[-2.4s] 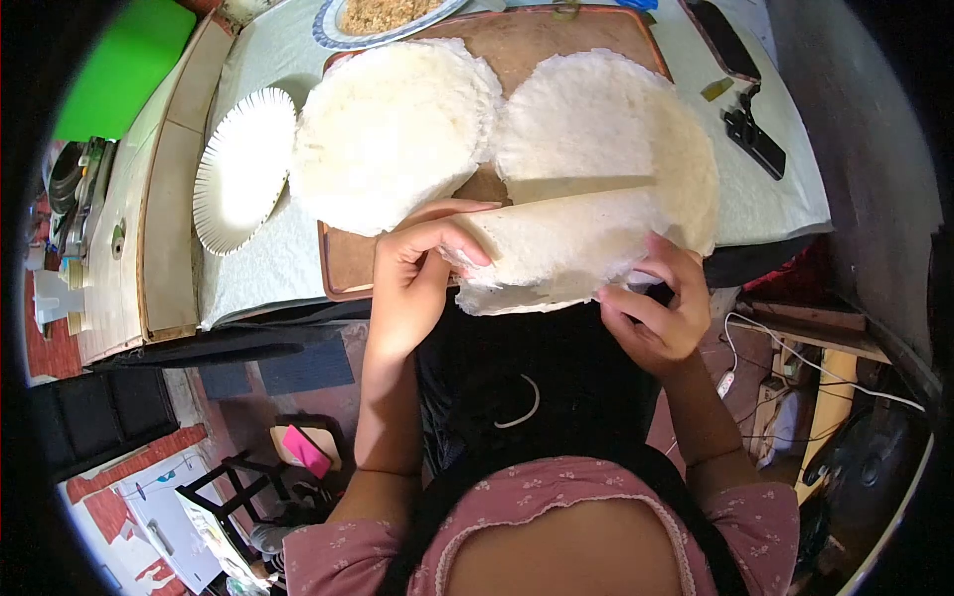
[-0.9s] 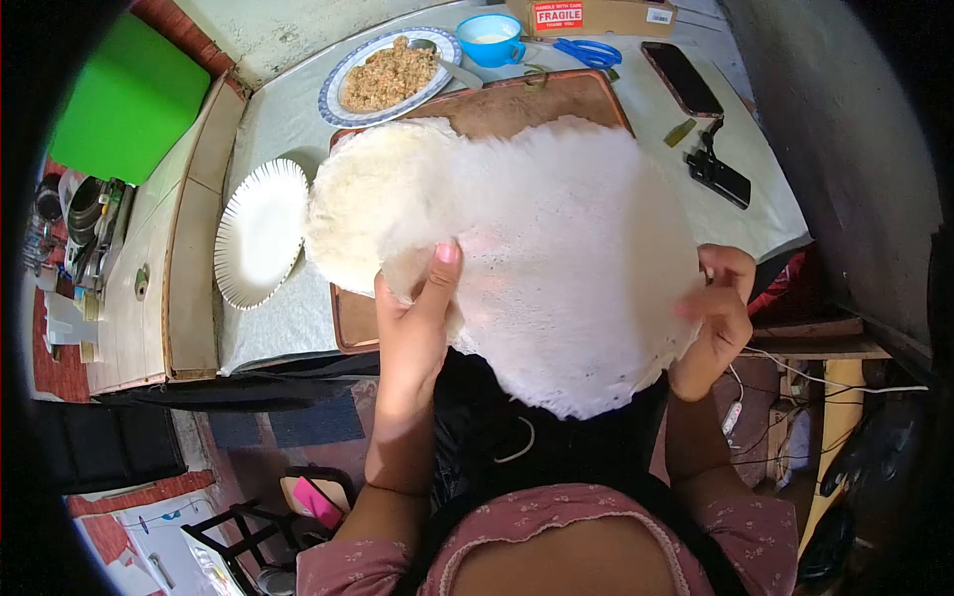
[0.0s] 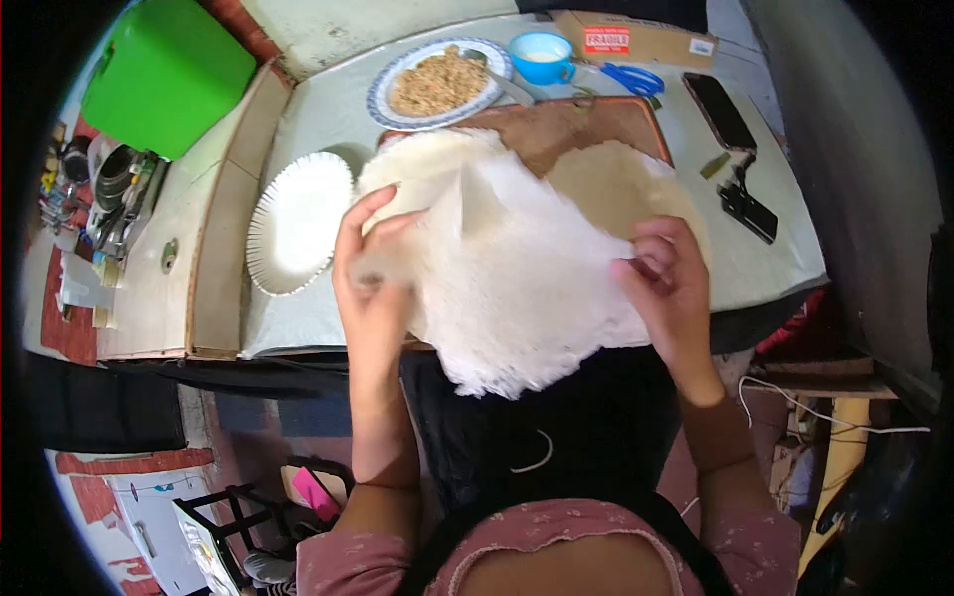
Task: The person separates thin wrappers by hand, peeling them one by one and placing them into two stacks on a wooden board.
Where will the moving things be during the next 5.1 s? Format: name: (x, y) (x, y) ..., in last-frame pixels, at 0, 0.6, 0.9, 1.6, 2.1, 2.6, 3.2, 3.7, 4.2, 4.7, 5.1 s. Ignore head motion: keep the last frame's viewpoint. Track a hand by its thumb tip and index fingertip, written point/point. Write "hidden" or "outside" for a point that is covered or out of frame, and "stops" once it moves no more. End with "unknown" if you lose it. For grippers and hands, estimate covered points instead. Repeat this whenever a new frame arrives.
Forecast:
stack of thin round wrappers: (619, 191) (619, 191) (618, 246) (631, 247) (627, 245) stops
thin round wrapper: (410, 241) (430, 209) (437, 213) stops
thin round wrapper: (519, 283) (602, 278) (614, 248) hidden hidden hidden hidden hidden hidden hidden hidden
left hand: (411, 246)/(395, 201) (371, 203)/(353, 158) (368, 205)/(349, 167) (560, 273)/(544, 253) (570, 306)/(534, 217) (562, 303)/(518, 208) (570, 308)/(527, 214) (566, 313)/(530, 216) (568, 315)/(536, 218) (571, 310)/(548, 223) (569, 309)/(546, 224)
right hand: (620, 274)/(630, 233) (547, 238)/(537, 209) (648, 327)/(640, 295) (635, 347)/(630, 328) (581, 332)/(587, 316) (587, 312)/(593, 282) (581, 308)/(598, 288) (581, 302)/(597, 303) (588, 303)/(598, 294) (589, 302)/(595, 297) (591, 308)/(603, 298)

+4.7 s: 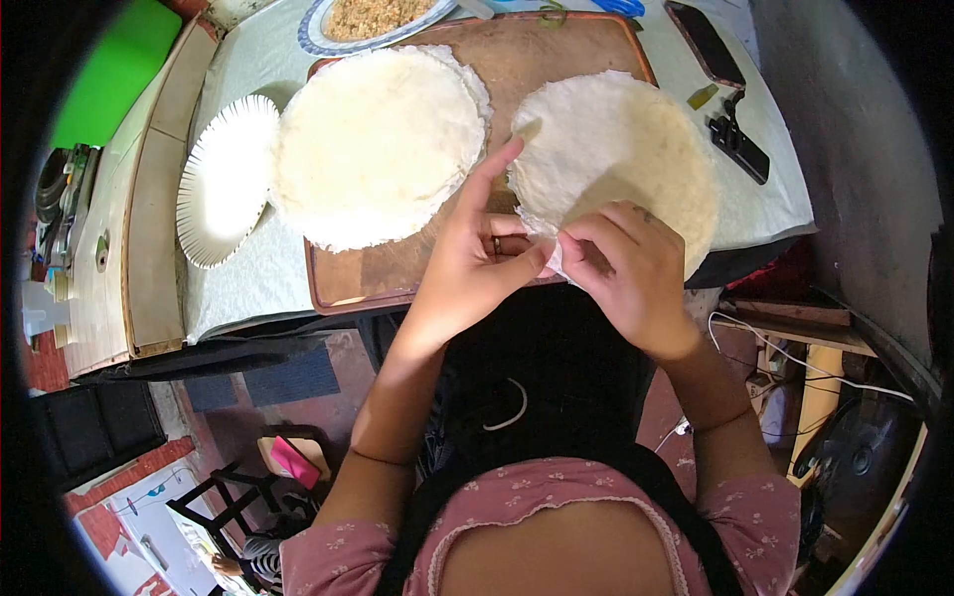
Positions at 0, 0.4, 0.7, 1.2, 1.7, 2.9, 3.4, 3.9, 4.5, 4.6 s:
stack of thin round wrappers: (614, 174) (612, 172) (612, 173) (609, 180) (613, 179) (587, 182) (584, 170) (587, 166) (600, 168) (602, 169)
left hand: (547, 251)/(514, 147) (545, 250)/(513, 148) (543, 252)/(513, 148) (545, 248)/(517, 149) (541, 246)/(515, 143) (530, 239)/(480, 179) (498, 220)/(467, 205) (503, 206)/(522, 202) (526, 223)/(536, 228) (525, 223)/(534, 226)
right hand: (569, 240)/(578, 235) (573, 249)/(588, 237) (564, 250)/(571, 234) (601, 204)/(603, 183) (702, 168)/(712, 144) (596, 306)/(613, 282) (544, 260)/(552, 218) (524, 234)/(541, 203) (556, 227)/(567, 225) (558, 226)/(570, 227)

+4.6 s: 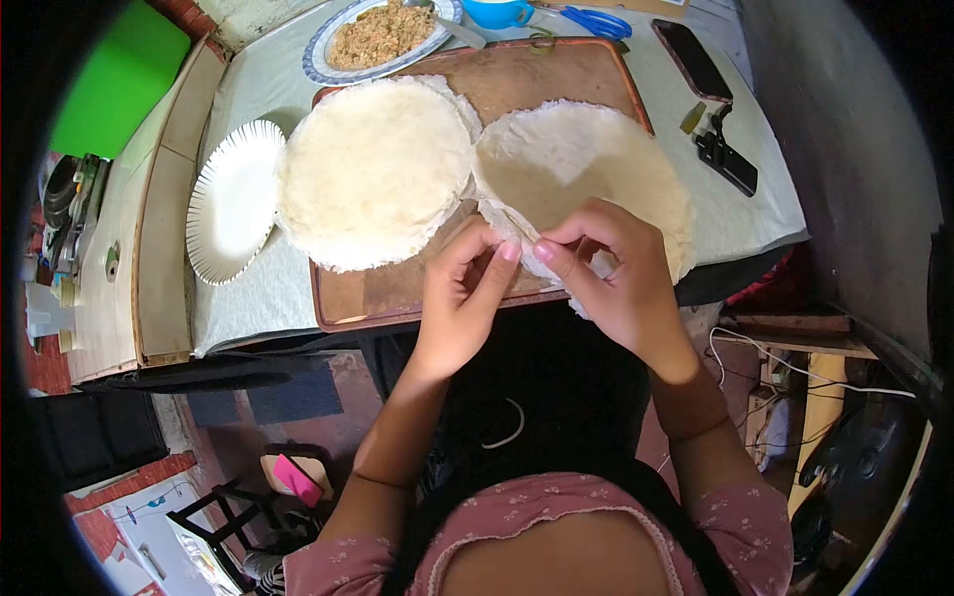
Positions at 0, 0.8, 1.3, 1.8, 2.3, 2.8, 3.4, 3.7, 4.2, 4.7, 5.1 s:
stack of thin round wrappers: (584, 191) (612, 175) (676, 154) (693, 163) (729, 167) (723, 183) (686, 140) (613, 195) (594, 209) (595, 211) (601, 211)
thin round wrapper with small tears: hidden (548, 219) (583, 218) (594, 219) (509, 252) (381, 165) (362, 170) (362, 170) (376, 166) (380, 165) (349, 156)
left hand: (514, 245)/(523, 247) (507, 225)/(518, 217) (539, 222)/(495, 148) (541, 227)/(509, 156) (432, 272)/(439, 217) (321, 166)/(335, 117) (510, 198)/(501, 128) (546, 250)/(537, 211) (397, 249)/(390, 211) (406, 233)/(404, 223) (280, 150)/(297, 149)
right hand: (544, 246)/(555, 247) (667, 174)/(663, 182) (769, 162)/(754, 171) (782, 134)/(768, 136) (810, 154)/(799, 148) (816, 166)/(803, 168) (831, 132)/(810, 135) (723, 161)/(715, 164) (684, 186)/(690, 162) (686, 202)/(686, 182) (576, 213)/(576, 191)

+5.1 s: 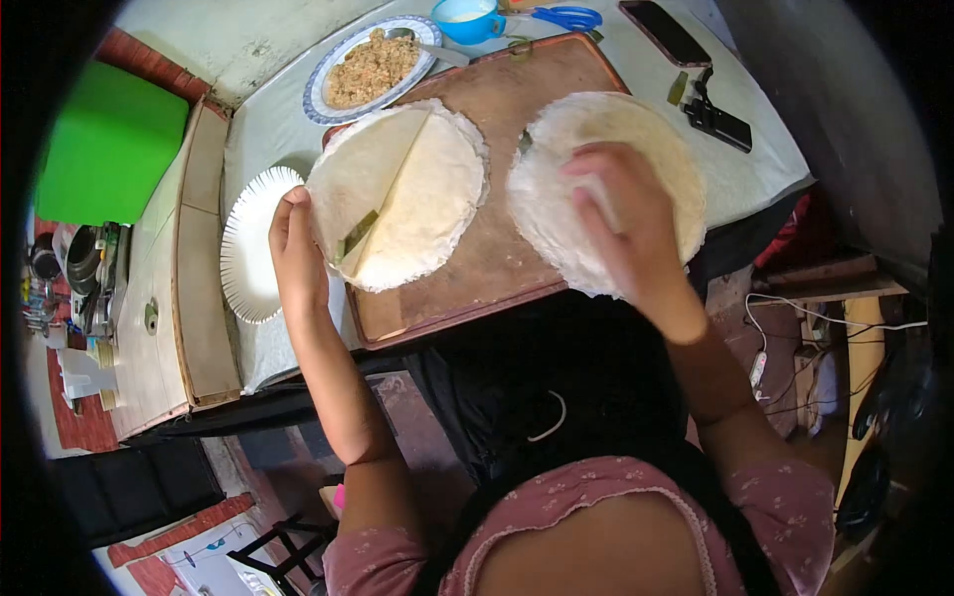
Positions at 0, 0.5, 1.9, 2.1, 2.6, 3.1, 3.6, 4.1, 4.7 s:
thin round wrapper with small tears: (365, 186) (368, 173) (370, 178) (367, 183) (368, 186) (393, 190) stops
small green leaf strip: (358, 234) (372, 238) (371, 249) (363, 263) (487, 148) (618, 59) stops
left hand: (301, 190)/(316, 187) (311, 201)/(326, 192) (322, 205)/(333, 204) (320, 205)/(334, 205) (285, 217)/(346, 190) (470, 226)/(466, 203) (620, 330)/(602, 296) (552, 254)/(549, 232) (549, 276)/(552, 231)
right hand: (578, 199)/(573, 178) (383, 239)/(377, 219) (399, 236)/(400, 222) (395, 264)/(395, 257) (680, 69)/(695, 42) (699, 175)/(708, 173) (722, 182)/(729, 170) (636, 261)/(637, 237) (605, 277)/(598, 258)

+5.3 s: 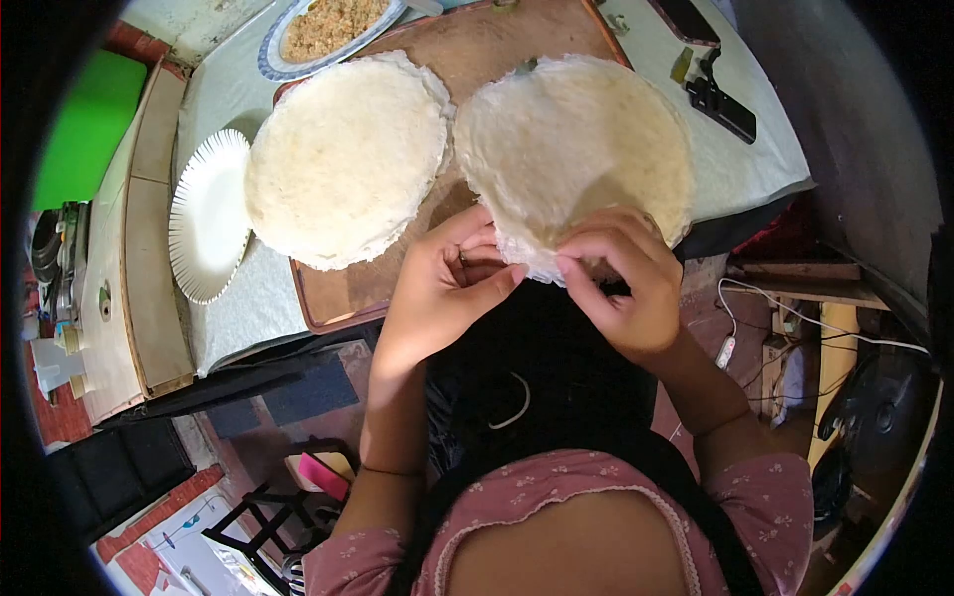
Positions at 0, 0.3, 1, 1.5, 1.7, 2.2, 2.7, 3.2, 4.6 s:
stack of thin round wrappers: (572, 164) (572, 162) (578, 169) (582, 170) (573, 174) (574, 178) (569, 175) (572, 176) (557, 204)
thin round wrapper: hidden (559, 196) (570, 192) (579, 189) (571, 190) (577, 190) (576, 185) (572, 176) (580, 166)
left hand: (520, 274)/(526, 210) (521, 275)/(521, 207) (530, 256)/(524, 227) (521, 229)/(462, 131) (523, 235)/(454, 120) (515, 223)/(428, 115) (493, 234)/(421, 130) (491, 231)/(437, 119) (496, 185)/(441, 117)
right hand: (566, 263)/(569, 249) (579, 235)/(585, 227) (585, 225)/(599, 222) (568, 237)/(574, 214) (564, 250)/(561, 225) (569, 242)/(573, 221) (574, 235)/(569, 204) (550, 232)/(540, 197) (575, 177)/(571, 153)

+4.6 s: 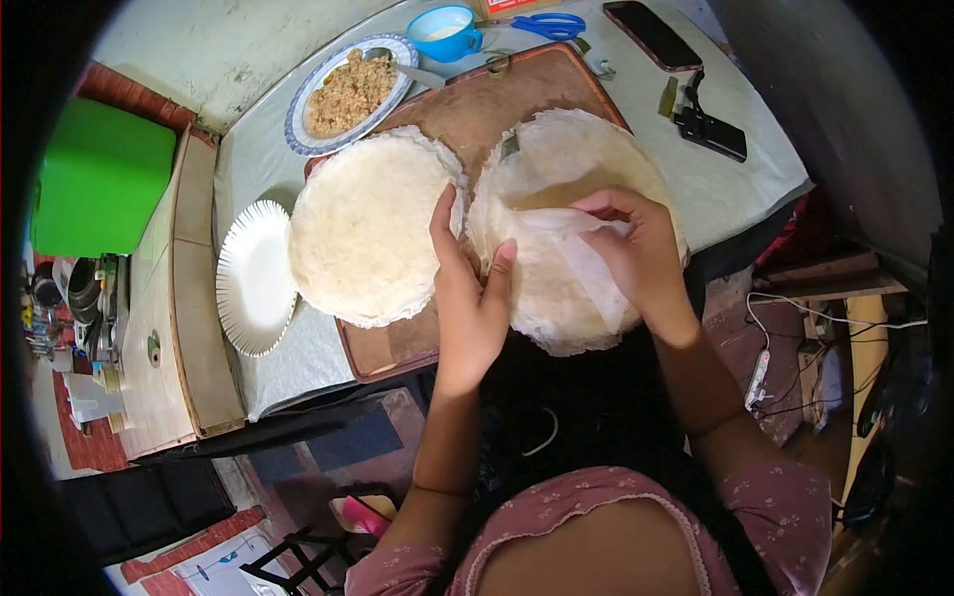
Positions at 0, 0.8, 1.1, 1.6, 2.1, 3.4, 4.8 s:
stack of thin round wrappers: (566, 253) (564, 253) (563, 261) (584, 270) (576, 230) (568, 232) (575, 290)
thin round wrapper: (578, 221) (607, 213) (631, 208) (683, 203) (714, 174) (578, 216) (569, 207)
left hand: (508, 246)/(455, 191) (507, 244)/(485, 207) (507, 241)/(481, 205) (511, 244)/(475, 211) (507, 241)/(463, 206) (489, 254)/(469, 207) (466, 245)/(472, 243)
right hand: (575, 231)/(570, 209) (618, 213)/(612, 192) (652, 203)/(647, 185) (719, 161)/(714, 155) (766, 146)/(760, 139) (629, 143)/(620, 121) (695, 148)/(683, 137)

